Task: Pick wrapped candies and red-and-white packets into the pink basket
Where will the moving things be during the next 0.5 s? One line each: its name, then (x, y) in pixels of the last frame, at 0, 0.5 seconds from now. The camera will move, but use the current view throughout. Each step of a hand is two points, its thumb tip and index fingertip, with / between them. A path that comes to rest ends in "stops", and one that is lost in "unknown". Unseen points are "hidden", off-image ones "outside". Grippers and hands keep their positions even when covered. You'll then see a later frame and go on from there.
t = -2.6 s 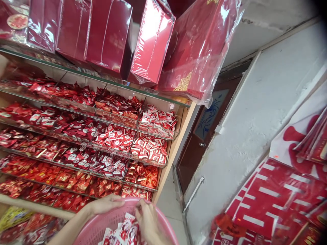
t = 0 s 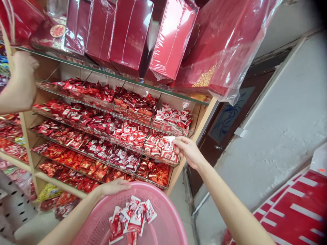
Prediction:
pink plastic basket: (132, 223) (131, 239)
red-and-white candy packet: (169, 144) (142, 206)
right hand: (174, 140)/(174, 141) (144, 200)/(142, 202)

